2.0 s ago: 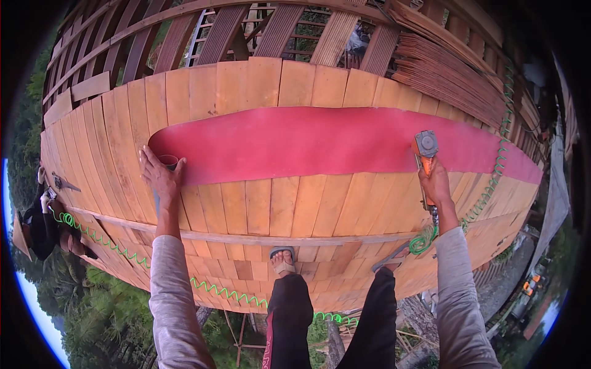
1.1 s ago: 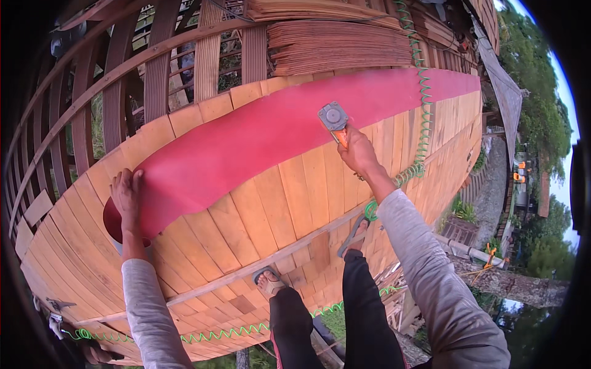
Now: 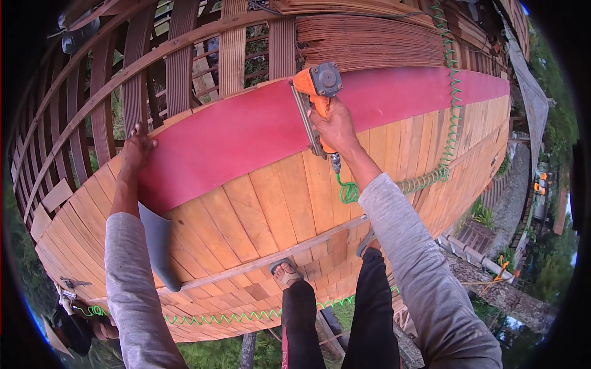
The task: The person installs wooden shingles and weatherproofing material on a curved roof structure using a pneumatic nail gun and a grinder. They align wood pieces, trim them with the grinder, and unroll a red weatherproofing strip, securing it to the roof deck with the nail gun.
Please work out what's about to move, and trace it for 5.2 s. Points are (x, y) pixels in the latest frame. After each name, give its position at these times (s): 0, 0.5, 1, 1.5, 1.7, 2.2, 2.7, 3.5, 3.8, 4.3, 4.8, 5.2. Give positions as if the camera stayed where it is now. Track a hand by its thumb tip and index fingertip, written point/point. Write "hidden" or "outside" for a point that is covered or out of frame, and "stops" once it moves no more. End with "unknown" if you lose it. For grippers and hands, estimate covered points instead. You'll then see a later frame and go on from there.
orange pneumatic nail gun: (318, 100) (330, 98) (380, 110) (380, 92) (381, 109) (279, 111) (281, 115) (277, 171) (279, 188) (278, 167) (265, 139) (242, 131)
red weatherproofing strip: (259, 131) (261, 131) (280, 124) (262, 124) (271, 127) (238, 140) (239, 139) (249, 132) (253, 132) (249, 135) (249, 136) (238, 142)
left hand: (151, 140)/(141, 126) (152, 142)/(138, 122) (151, 143)/(146, 141) (142, 141)/(136, 136) (147, 141)/(140, 128) (157, 139)/(149, 130) (156, 138)/(143, 124) (159, 141)/(140, 123) (161, 139)/(142, 122) (168, 136)/(158, 124) (158, 146)/(159, 133) (164, 165)/(157, 136)
right hand: (311, 108)/(316, 99) (319, 106)/(321, 100) (371, 103)/(376, 99) (379, 86)/(380, 82) (372, 99)/(374, 93) (269, 125)/(274, 117) (270, 129)/(273, 118) (269, 184)/(273, 175) (272, 206)/(275, 197) (277, 181)/(279, 167) (266, 161)/(271, 139) (255, 153)/(261, 135)

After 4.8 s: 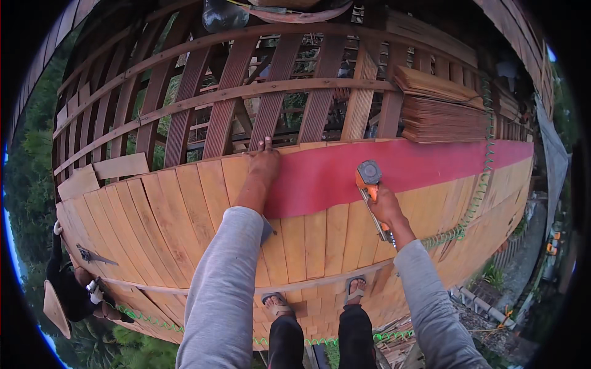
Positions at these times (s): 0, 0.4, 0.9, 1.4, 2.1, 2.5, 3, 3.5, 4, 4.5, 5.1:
orange pneumatic nail gun: (370, 183) (354, 172) (356, 172) (339, 175) (348, 184) (346, 184) (343, 183) (344, 185) (353, 212) (386, 253) (327, 222)
red weatherproofing strip: (344, 175) (331, 178) (361, 175) (354, 176) (369, 178) stops
silver strip of nails: hidden hidden hidden hidden hidden hidden (318, 4) outside outside (74, 182) (65, 291)
left hand: (270, 161)/(270, 150) (273, 180)/(266, 152) (274, 182)/(266, 152) (279, 171)/(268, 153) outside outside (305, 0)/outside (319, 17)/outside outside (55, 191)/(66, 188) (62, 297)/(65, 298)
right hand: (368, 199)/(373, 184) (363, 191)/(366, 179) (364, 192)/(366, 181) (356, 199)/(362, 184) (356, 202)/(362, 190) (352, 203)/(359, 190) (353, 201)/(358, 187) (354, 204)/(358, 189) (366, 229)/(368, 203) (392, 271)/(394, 244) (333, 250)/(332, 228)

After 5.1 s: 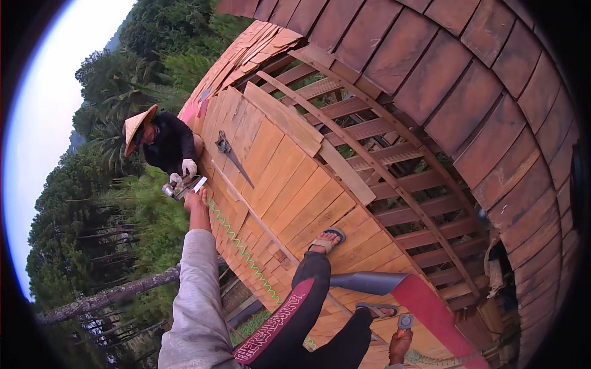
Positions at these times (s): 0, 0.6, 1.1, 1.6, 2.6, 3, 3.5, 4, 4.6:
orange pneumatic nail gun: (404, 326) (408, 301) (417, 310) (399, 306) (379, 305) (345, 323) (329, 318) (330, 323) (342, 309)
red weatherproofing strip: (429, 309) (429, 309) (429, 309) (429, 309) (429, 309) (429, 309) (427, 298) (416, 280) (403, 272)
silver strip of nails: (199, 185) (182, 178) (182, 173) hidden hidden hidden hidden hidden hidden
left hand: (190, 188)/(191, 187) (175, 181)/(180, 182) (174, 177)/(179, 179) (170, 171)/(173, 174) (315, 160)/(312, 156) (367, 212)/(365, 206) (363, 304)/(376, 303) (389, 269)/(390, 253) (365, 235)/(365, 231)
right hand: (395, 335)/(403, 329) (402, 314)/(404, 312) (405, 322)/(410, 323) (391, 316)/(392, 321) (366, 309)/(372, 307) (336, 331)/(351, 329) (318, 319)/(331, 323) (321, 323)/(334, 324) (331, 311)/(343, 309)

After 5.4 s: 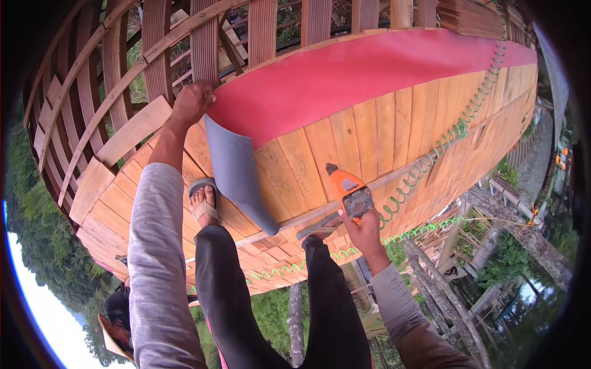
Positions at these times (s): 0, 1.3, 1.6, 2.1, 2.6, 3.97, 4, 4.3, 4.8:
orange pneumatic nail gun: (352, 194) (296, 90) (312, 100) (320, 151) (388, 95) (383, 70) (383, 70) (375, 73) (363, 74)
red weatherproofing strip: (328, 83) (350, 78) (355, 74) (326, 84) (341, 78) (317, 86) (317, 86) (313, 89) (313, 89)
left hand: (214, 99)/(209, 95) (215, 103)/(215, 95) (214, 103)/(213, 95) (216, 101)/(215, 90) (214, 105)/(215, 89) (214, 103)/(215, 91) (214, 103)/(215, 91) (214, 103)/(216, 90) (218, 101)/(219, 83)
right hand: (344, 211)/(346, 202) (283, 98)/(288, 97) (296, 111)/(298, 103) (310, 160)/(312, 153) (372, 97)/(378, 93) (371, 68)/(376, 65) (371, 69)/(375, 66) (364, 72)/(368, 68) (353, 75)/(358, 69)

